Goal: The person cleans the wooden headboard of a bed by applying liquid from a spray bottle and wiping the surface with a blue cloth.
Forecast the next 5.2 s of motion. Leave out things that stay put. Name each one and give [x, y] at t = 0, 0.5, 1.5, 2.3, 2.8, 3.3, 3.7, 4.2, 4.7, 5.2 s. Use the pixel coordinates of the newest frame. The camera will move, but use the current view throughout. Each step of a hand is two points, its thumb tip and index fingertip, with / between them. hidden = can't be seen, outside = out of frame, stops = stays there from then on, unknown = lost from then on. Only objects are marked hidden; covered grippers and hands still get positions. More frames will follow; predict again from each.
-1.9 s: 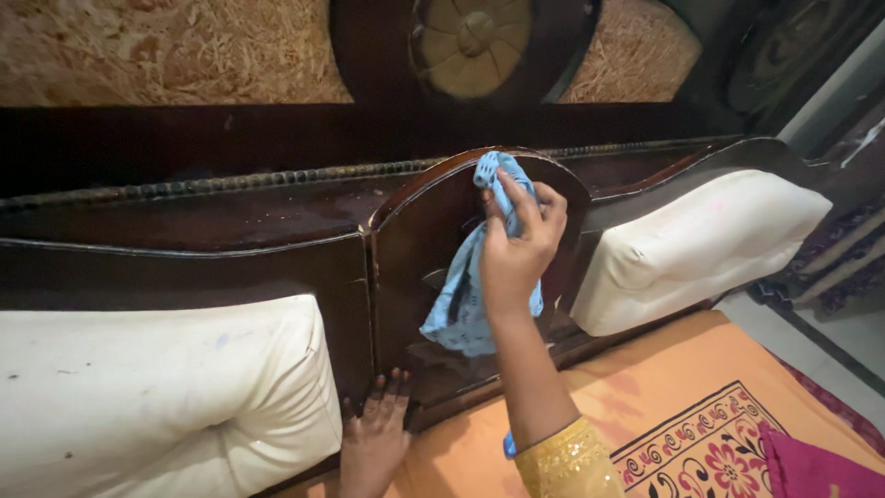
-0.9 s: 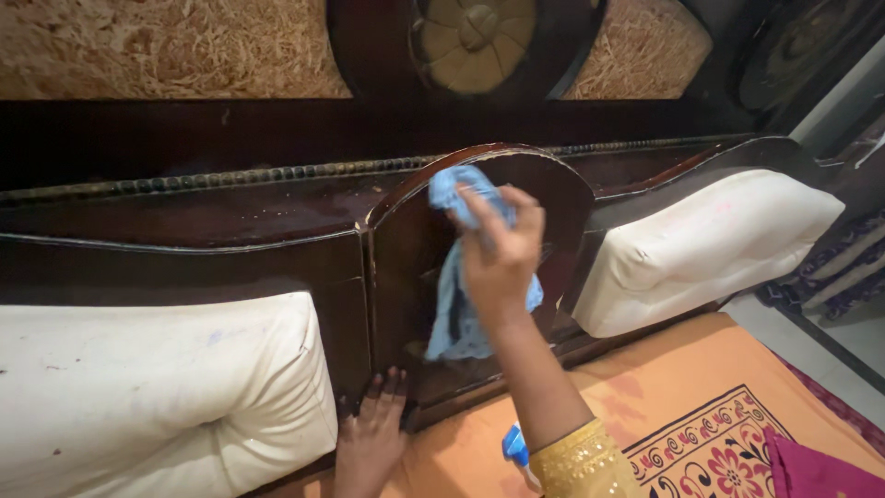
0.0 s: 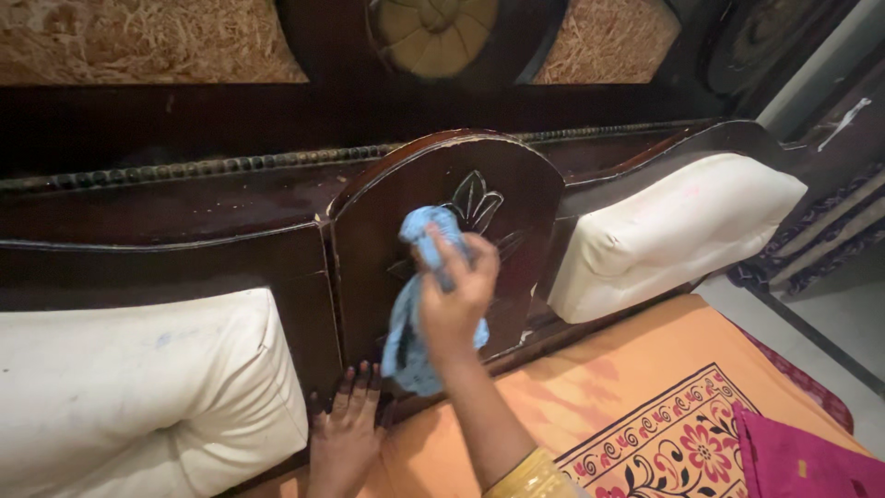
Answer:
blue cloth: [422, 295] [460, 288] [483, 399] [468, 425] [460, 338] [433, 334] [413, 364] [397, 376] [412, 343] [390, 426]
left hand: [388, 411]/[374, 369] [389, 409]/[371, 372] [388, 423]/[370, 369] [386, 346]/[357, 308] [379, 351]/[346, 319] [373, 354]/[349, 321] [367, 360]/[348, 324] [362, 363]/[347, 328] [365, 371]/[354, 336] [370, 375]/[358, 337]
right hand: [424, 264]/[432, 232] [464, 248]/[478, 222] [518, 340]/[530, 336] [487, 359]/[500, 349] [447, 344]/[456, 310] [436, 315]/[420, 277] [415, 342]/[396, 314] [392, 371]/[362, 341] [399, 326]/[371, 296] [385, 424]/[371, 409]

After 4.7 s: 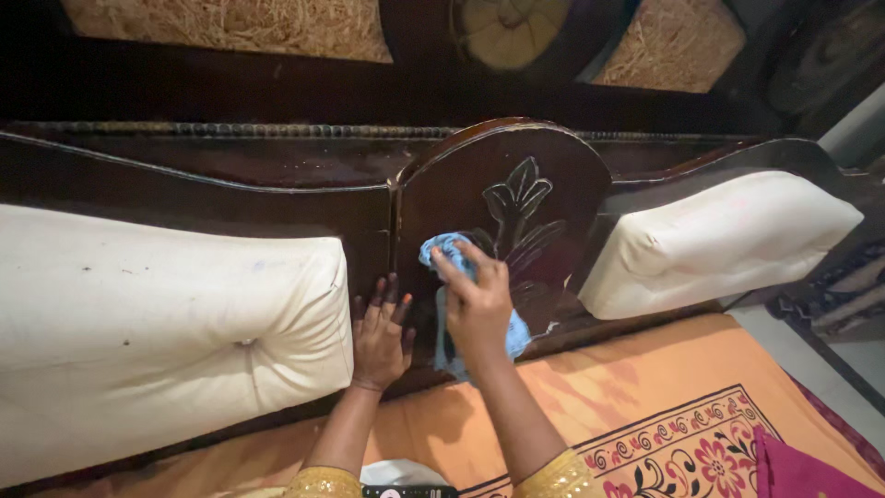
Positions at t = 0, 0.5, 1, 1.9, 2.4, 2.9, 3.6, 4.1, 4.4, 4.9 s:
blue cloth: [463, 297] [428, 377] [440, 408] [444, 409] [437, 412] [440, 418] [433, 425] [439, 423] [437, 422] [435, 429]
right hand: [453, 283]/[434, 251] [423, 375]/[413, 359] [450, 395]/[434, 368] [472, 355]/[479, 344] [444, 362]/[465, 348] [458, 362]/[462, 349] [445, 368]/[446, 354] [453, 364]/[454, 350] [456, 363]/[458, 347] [449, 368]/[448, 356]

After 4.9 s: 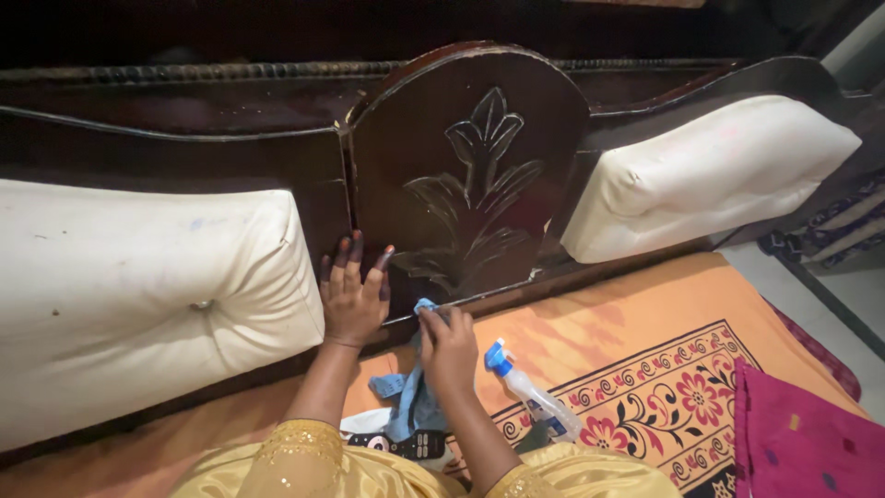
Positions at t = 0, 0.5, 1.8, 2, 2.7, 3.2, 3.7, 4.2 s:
blue cloth: [411, 383] [411, 385] [423, 379] [419, 378] [409, 368] [456, 348] stops
right hand: [423, 323]/[421, 310] [427, 331]/[421, 313] [451, 321]/[447, 305] [440, 328]/[436, 305] [424, 330]/[434, 299] [490, 309]/[483, 299] [406, 363]/[412, 330] [447, 341]/[439, 320]

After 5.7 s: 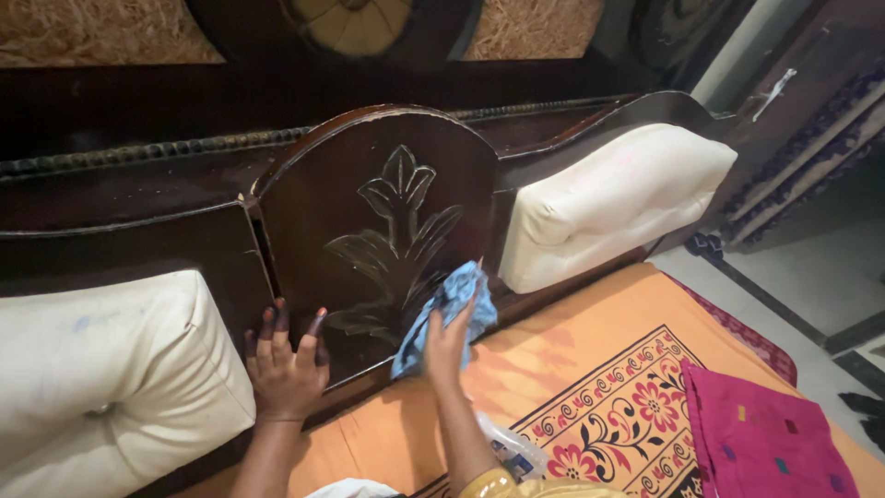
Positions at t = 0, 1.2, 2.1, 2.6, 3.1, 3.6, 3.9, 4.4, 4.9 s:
blue cloth: [445, 315] [436, 268] [407, 289] [411, 357] [382, 359] [389, 349] [335, 298] [336, 289] [359, 211]
left hand: [315, 336]/[320, 314] [314, 338]/[320, 314] [314, 342]/[320, 315] [315, 337]/[320, 311] [420, 390]/[406, 351] [397, 351]/[410, 318] [346, 296]/[350, 253] [357, 298]/[367, 264] [406, 213]/[393, 155]
right hand: [436, 311]/[475, 284] [397, 274]/[425, 221] [379, 310]/[386, 258] [401, 355]/[440, 317] [441, 326]/[408, 317] [525, 356]/[502, 340] [525, 350]/[503, 340] [506, 359]/[486, 353] [488, 366]/[468, 362]

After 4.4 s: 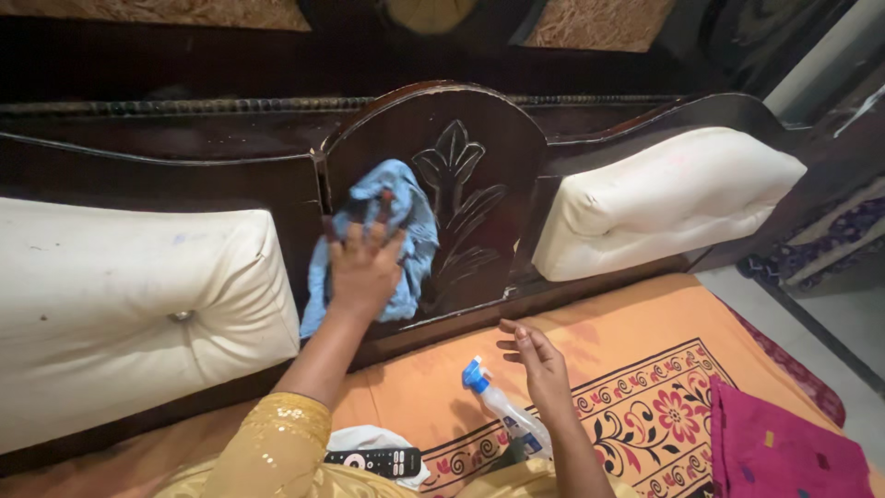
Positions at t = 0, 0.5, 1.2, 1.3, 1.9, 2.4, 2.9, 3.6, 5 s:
blue cloth: [373, 242] [404, 170] [465, 243] [455, 252] [400, 177] [432, 227] [402, 195] [463, 230] [376, 339]
left hand: [391, 254]/[404, 223] [446, 179]/[441, 120] [501, 235]/[516, 217] [491, 247]/[504, 231] [424, 193]/[440, 154] [462, 236]/[484, 201] [430, 193]/[448, 174] [501, 225]/[506, 212] [405, 366]/[422, 334]
right hand: [522, 332]/[504, 325] [504, 335]/[486, 329] [503, 341]/[486, 336] [502, 341]/[485, 336] [495, 342]/[479, 339] [485, 331]/[472, 327] [471, 338]/[461, 336] [467, 348]/[457, 348] [466, 365]/[461, 361]

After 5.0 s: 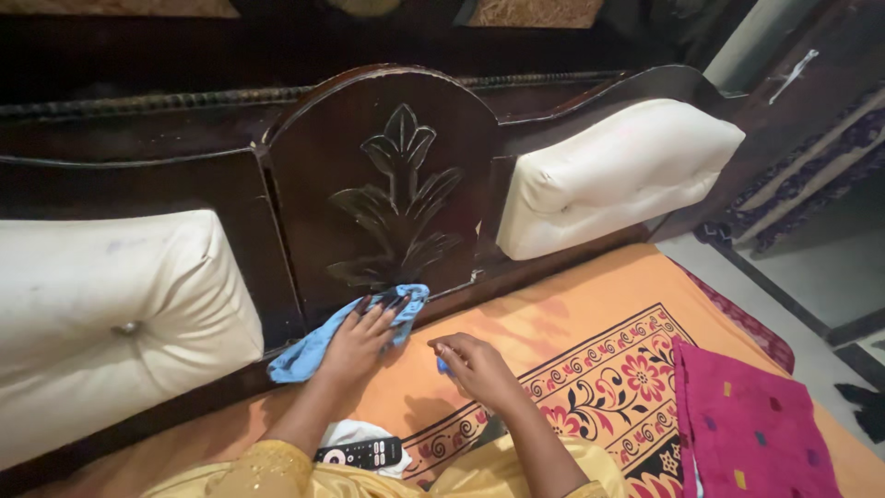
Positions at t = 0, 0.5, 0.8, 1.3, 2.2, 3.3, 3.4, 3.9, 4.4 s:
blue cloth: [348, 332] [310, 370] [334, 396] [341, 409] [332, 402] [377, 273] [367, 270] [376, 255] [330, 240]
left hand: [380, 356]/[396, 323] [342, 380]/[350, 351] [345, 421]/[353, 383] [355, 431]/[364, 395] [346, 416]/[349, 383] [354, 391]/[348, 369] [355, 391]/[348, 367] [352, 392]/[344, 366] [352, 391]/[352, 373]
right hand: [439, 348]/[434, 345] [431, 363]/[426, 356] [395, 372]/[390, 343] [363, 251]/[391, 201] [367, 321]/[368, 308] [383, 230]/[431, 206] [371, 242]/[406, 207] [395, 234]/[404, 204] [328, 243]/[294, 215]

